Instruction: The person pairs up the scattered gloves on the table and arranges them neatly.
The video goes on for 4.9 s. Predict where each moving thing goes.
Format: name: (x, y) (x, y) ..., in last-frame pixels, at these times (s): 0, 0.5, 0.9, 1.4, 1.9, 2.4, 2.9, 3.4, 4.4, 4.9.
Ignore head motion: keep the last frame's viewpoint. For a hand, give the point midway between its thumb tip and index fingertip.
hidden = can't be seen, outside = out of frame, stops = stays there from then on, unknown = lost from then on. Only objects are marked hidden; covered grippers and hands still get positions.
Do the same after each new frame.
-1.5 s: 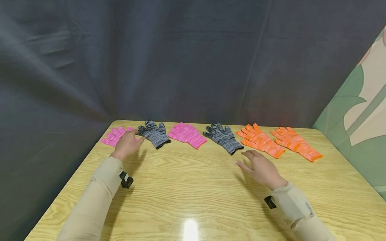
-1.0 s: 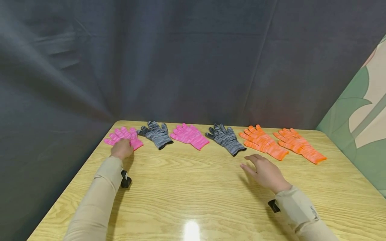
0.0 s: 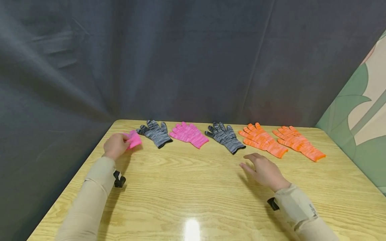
pink knit glove: (132, 139) (157, 154) (164, 168) (162, 177) stops
pink knit glove: (191, 135) (191, 135) (191, 135) (191, 135) (191, 135) (190, 135) (193, 138) (194, 139) (198, 122) (202, 122)
left hand: (134, 141) (157, 154) (166, 173) (164, 187) stops
right hand: (247, 161) (243, 160) (241, 160) (226, 152) (211, 144) (204, 143) (204, 149) (206, 149) (211, 133) (216, 136)

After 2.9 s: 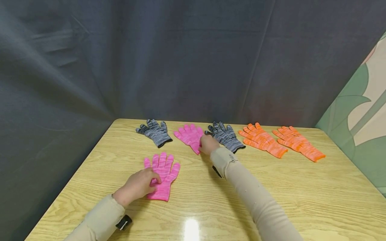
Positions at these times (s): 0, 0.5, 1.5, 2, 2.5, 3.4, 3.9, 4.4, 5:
pink knit glove: (192, 138) (194, 138) (198, 121) (202, 122) (203, 127) (200, 139) (195, 143) (189, 147) (179, 152)
left hand: (162, 188) (162, 188) (162, 188) (162, 188) (162, 187) (162, 186) (162, 186) (163, 187) (156, 183)
right hand: (204, 148) (206, 148) (211, 133) (216, 136) (219, 142) (215, 155) (210, 159) (204, 163) (194, 168)

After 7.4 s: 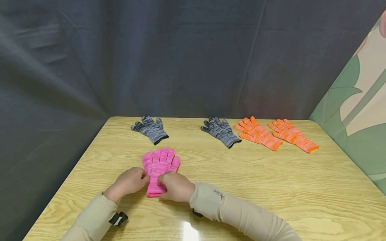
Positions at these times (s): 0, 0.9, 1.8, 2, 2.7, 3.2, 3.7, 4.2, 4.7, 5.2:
left hand: (150, 180) (153, 182) (153, 183) (153, 183) (153, 164) (151, 162) (149, 163) (160, 161) (162, 164) (170, 186)
right hand: (164, 194) (167, 196) (181, 161) stops

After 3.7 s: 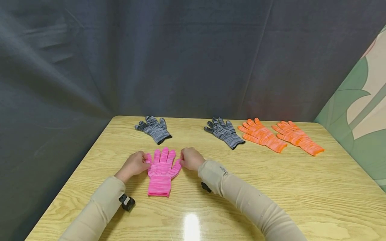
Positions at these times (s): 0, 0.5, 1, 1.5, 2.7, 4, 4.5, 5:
left hand: (152, 163) (163, 160) (165, 164) (173, 186) stops
right hand: (186, 162) (186, 162) (186, 162) (186, 162) (176, 145) unknown

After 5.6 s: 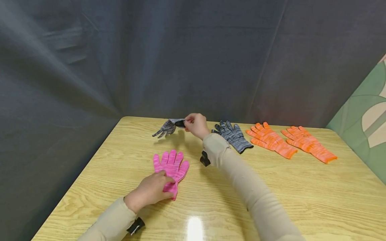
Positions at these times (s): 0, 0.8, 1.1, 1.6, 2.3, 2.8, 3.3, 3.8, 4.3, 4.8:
grey and black knit glove: (171, 126) (186, 124) (191, 128) (196, 131) (204, 134) (206, 137) (210, 141) (213, 144) (215, 148) (213, 158)
right hand: (188, 122) (205, 120) (210, 124) (218, 128) (226, 132) (230, 135) (233, 139) (235, 142) (236, 146) (232, 156)

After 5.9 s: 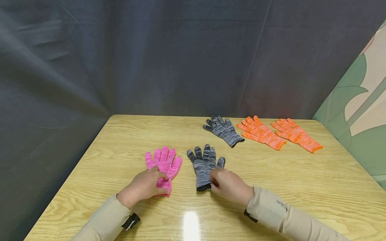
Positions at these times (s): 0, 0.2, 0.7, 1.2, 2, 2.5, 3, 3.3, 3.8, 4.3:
right hand: (218, 185) (218, 187) (216, 191) (216, 192) (232, 151) (243, 139) (241, 140) (241, 143) (240, 142) (243, 136)

